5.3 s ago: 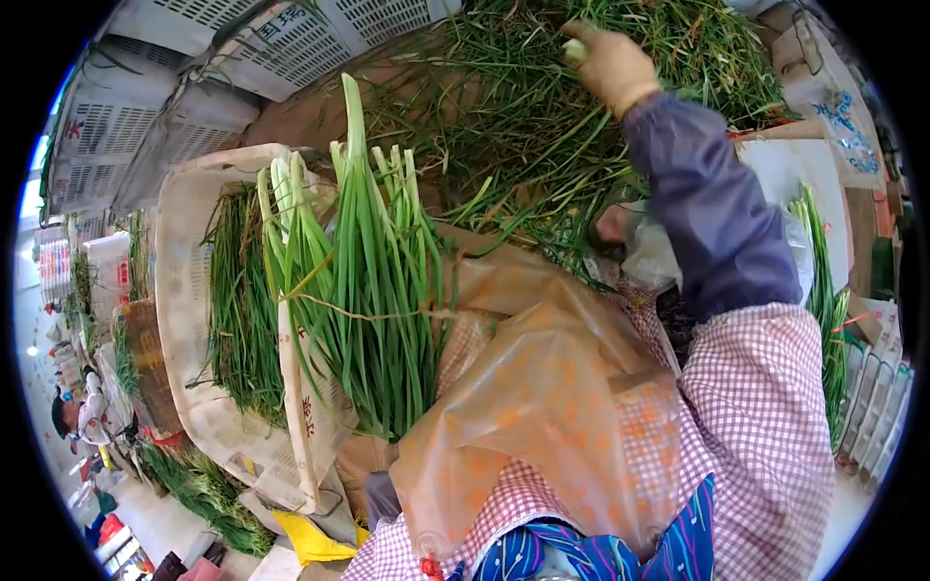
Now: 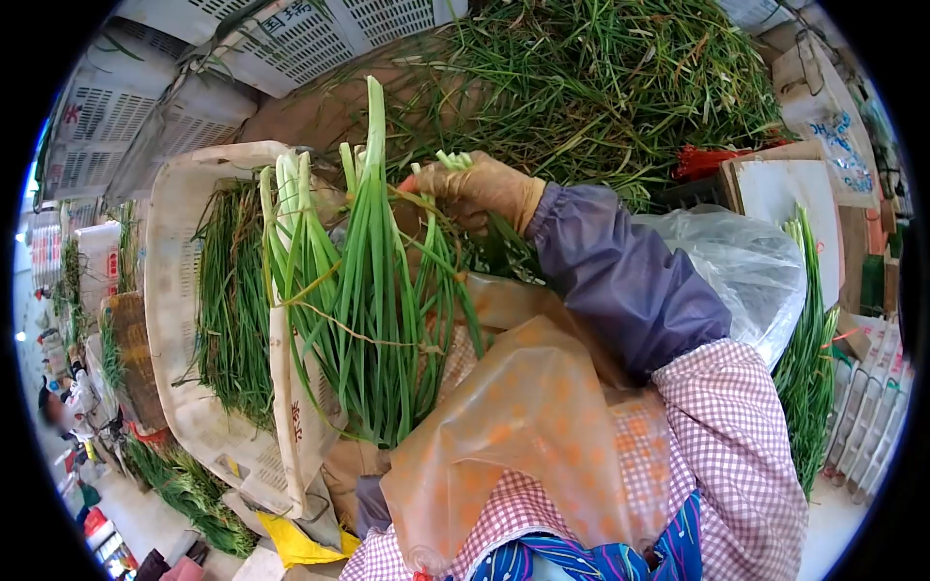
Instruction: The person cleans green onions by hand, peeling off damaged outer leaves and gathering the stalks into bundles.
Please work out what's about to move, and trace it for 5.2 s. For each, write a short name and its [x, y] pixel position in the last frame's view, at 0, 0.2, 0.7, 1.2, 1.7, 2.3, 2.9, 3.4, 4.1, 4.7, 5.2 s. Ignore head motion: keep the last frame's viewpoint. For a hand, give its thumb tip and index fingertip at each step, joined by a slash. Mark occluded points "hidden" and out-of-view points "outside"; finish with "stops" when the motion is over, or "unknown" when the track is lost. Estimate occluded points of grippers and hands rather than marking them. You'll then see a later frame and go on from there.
bunch of green onions: [472, 218] [509, 204] [658, 114] [648, 128] [638, 114] [548, 90] [509, 87] [505, 82] [499, 93] [520, 106] [509, 107]
right hand: [422, 178]/[418, 188] [485, 144]/[483, 154] [690, 31]/[669, 44] [730, 41]/[701, 49] [701, 18]/[680, 41] outside [549, 55]/[553, 48] [563, 37]/outside [628, 45]/[611, 29] [620, 153]/[626, 144] [587, 67]/[574, 38]

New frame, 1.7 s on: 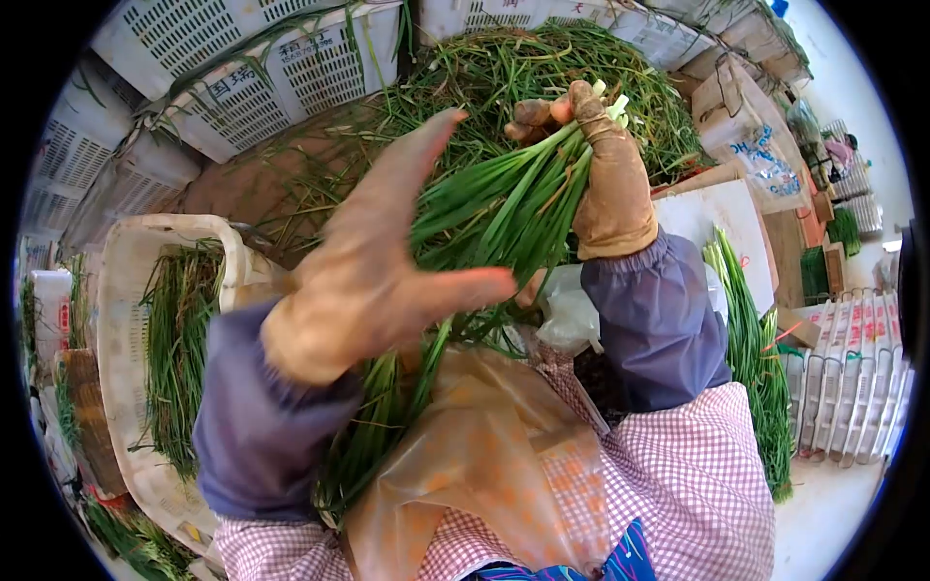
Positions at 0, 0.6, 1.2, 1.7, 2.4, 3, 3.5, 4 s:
bunch of green onions: [523, 189] [444, 177] [413, 176] [410, 171] [407, 179] [425, 190] [415, 191] [413, 190]
left hand: [483, 275]/[443, 119] [477, 215]/[489, 187] [420, 184]/[464, 181] [424, 178]/[439, 168] [435, 189]/[434, 177] [439, 199]/[440, 173] [435, 199]/[440, 181] [425, 203]/[439, 185]
right hand: [583, 87]/[562, 114] [484, 55]/[494, 34] [445, 144]/[450, 136] [458, 126]/[455, 88] [505, 133]/[492, 119] [498, 233]/[505, 223] [483, 148]/[475, 118] [542, 112]/[523, 85]

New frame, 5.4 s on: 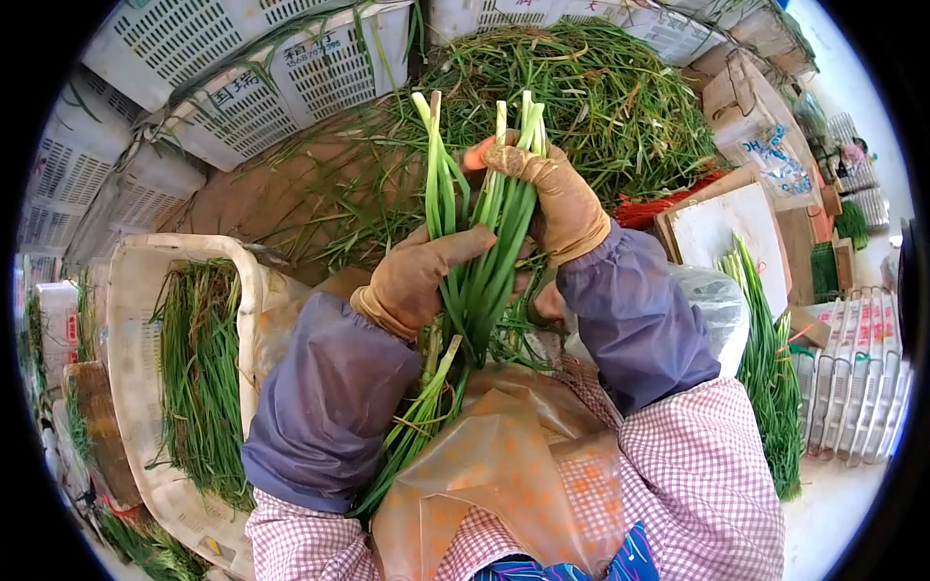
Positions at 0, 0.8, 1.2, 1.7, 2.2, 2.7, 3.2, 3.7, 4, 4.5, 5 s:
bunch of green onions: [477, 232] [484, 240] [489, 237] [502, 233] [496, 236] [497, 231] [496, 233] [530, 237] [675, 274] [752, 299] hidden
left hand: [483, 228]/[511, 223] [499, 246]/[493, 214] [499, 254]/[496, 220] [510, 260]/[515, 238] [497, 255]/[501, 238] [493, 249]/[498, 232] [496, 251]/[502, 233] [513, 279]/[524, 255] unknown
right hand: [497, 146]/[478, 145] [507, 185]/[502, 178] [643, 26]/[632, 19] [492, 155]/[492, 159] [538, 79]/[535, 83] [507, 150]/[513, 138] [650, 89]/[631, 90] [564, 128]/[544, 146] unknown

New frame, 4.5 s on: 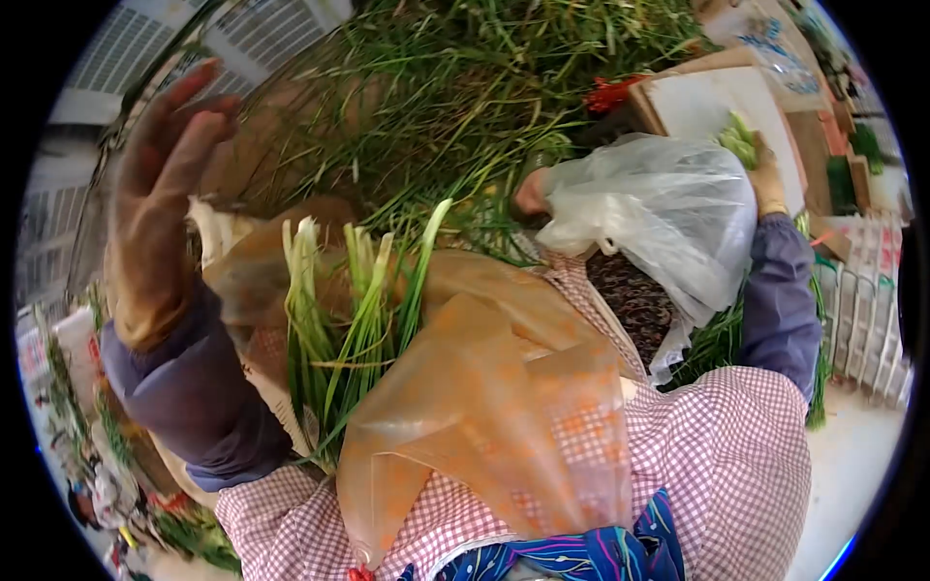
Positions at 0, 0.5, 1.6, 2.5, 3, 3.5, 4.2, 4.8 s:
bunch of green onions with wilted leaves: [346, 341] [365, 330] [367, 323] [368, 327] [330, 334] [356, 344] [327, 351] [318, 361]
small bunch of peeled green onions: hidden hidden hidden hidden hidden [403, 230] [406, 258] [519, 116]
left hand: [212, 133]/[212, 92] [385, 360]/[312, 284] [393, 294]/[387, 278] [391, 297]/[379, 291] [441, 351]/[449, 315] [366, 321]/[290, 246] [311, 324]/[294, 284] [288, 338]/[272, 287]
right hand: [745, 144]/[766, 125] [413, 235]/[407, 249] [410, 288]/[422, 292] [419, 222]/[409, 218] [467, 106]/[463, 100] [354, 240]/[359, 247] [348, 254]/[341, 243] [508, 18]/[499, 17]

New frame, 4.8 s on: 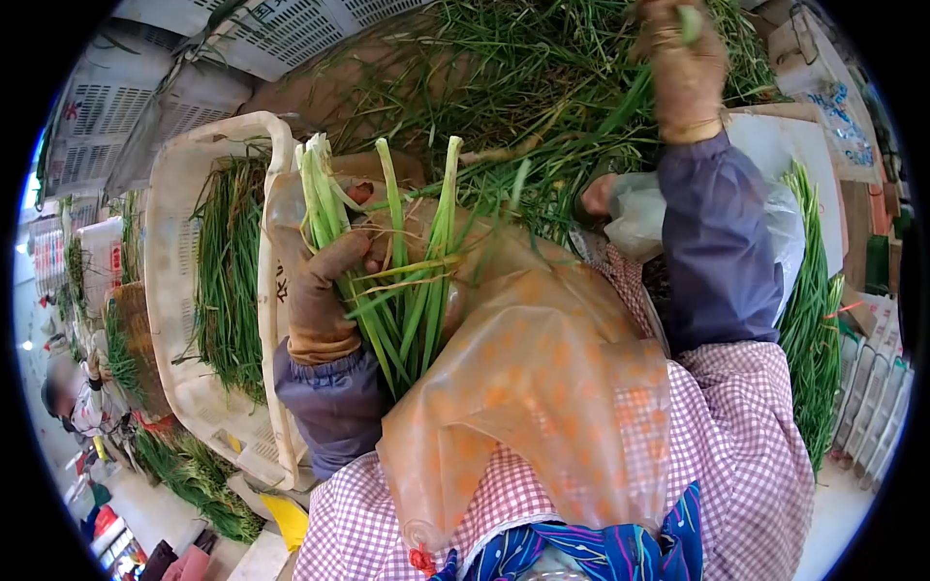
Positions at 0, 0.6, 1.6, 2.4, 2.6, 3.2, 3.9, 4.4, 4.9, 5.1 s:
bunch of green onions with wilted leaves: [385, 276] [407, 277] [412, 273] [426, 253] [426, 251] [404, 273] [387, 248] [418, 243] [428, 242] [420, 242]
small bunch of peeled green onions: [639, 94] [495, 197] [524, 164] [612, 105] [562, 129] [681, 23] [634, 48] [495, 184] [500, 187] [484, 185]
left hand: [362, 240]/[356, 190] [424, 254]/[405, 198] [429, 245]/[407, 202] [444, 259]/[427, 219] [447, 255]/[431, 214] [404, 248]/[396, 209] [370, 219]/[383, 179] [433, 222]/[432, 184] [437, 211]/[437, 195] [429, 203]/[429, 189]
right hand: [648, 12]/[637, 10] [443, 167]/[444, 171] [503, 127]/[495, 112] [627, 34]/[638, 10] [519, 59]/[512, 43] outside outside [427, 173]/[428, 170] [451, 160]/[449, 140] [441, 150]/[440, 140]

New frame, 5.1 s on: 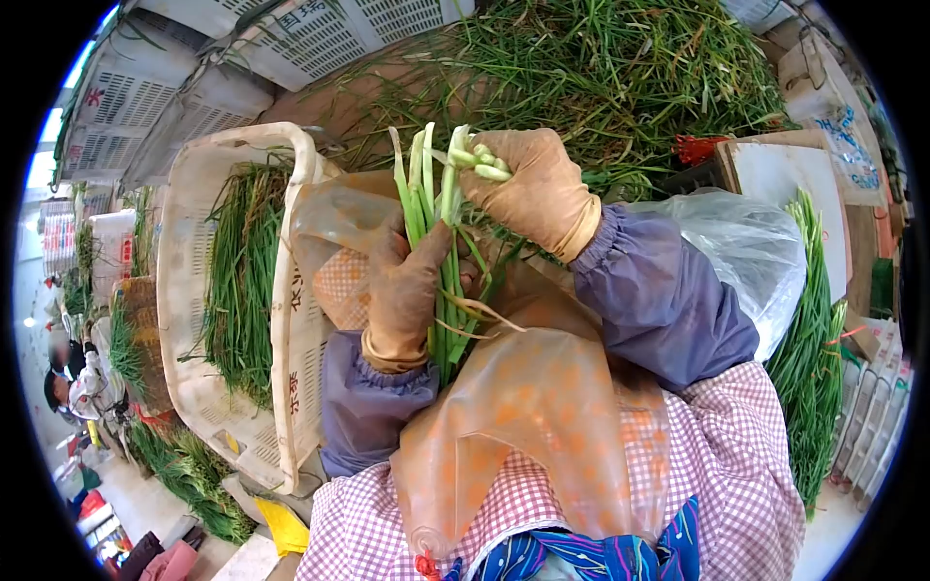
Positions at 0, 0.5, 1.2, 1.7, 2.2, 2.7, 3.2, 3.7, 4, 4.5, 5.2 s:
bunch of green onions with wilted leaves: [439, 261] [409, 270] [406, 269] [414, 275] [418, 260] [436, 270] [409, 273] [425, 260] [421, 262] stops
small bunch of peeled green onions: [501, 211] [496, 260] [487, 241] [502, 280] [559, 208] [501, 219] [521, 247] [519, 203] [556, 178] [552, 183] [602, 107]
left hand: [450, 226]/[449, 212] [401, 216]/[418, 210] [398, 226]/[403, 218] [426, 233]/[416, 210] [416, 210]/[424, 196] [451, 224]/[436, 197] [413, 227]/[425, 216] [437, 224]/[431, 200] [414, 224]/[430, 207] [396, 215]/[415, 207] [387, 207]/[408, 192]
right hand: [463, 176]/[462, 165] [451, 286]/[458, 284] [445, 260]/[446, 252] [466, 383]/[461, 372] [485, 179]/[472, 158] [458, 213]/[458, 200] [491, 333]/[458, 317] [464, 148]/[457, 146] [489, 106]/[479, 110] [485, 89]/[473, 96] outside

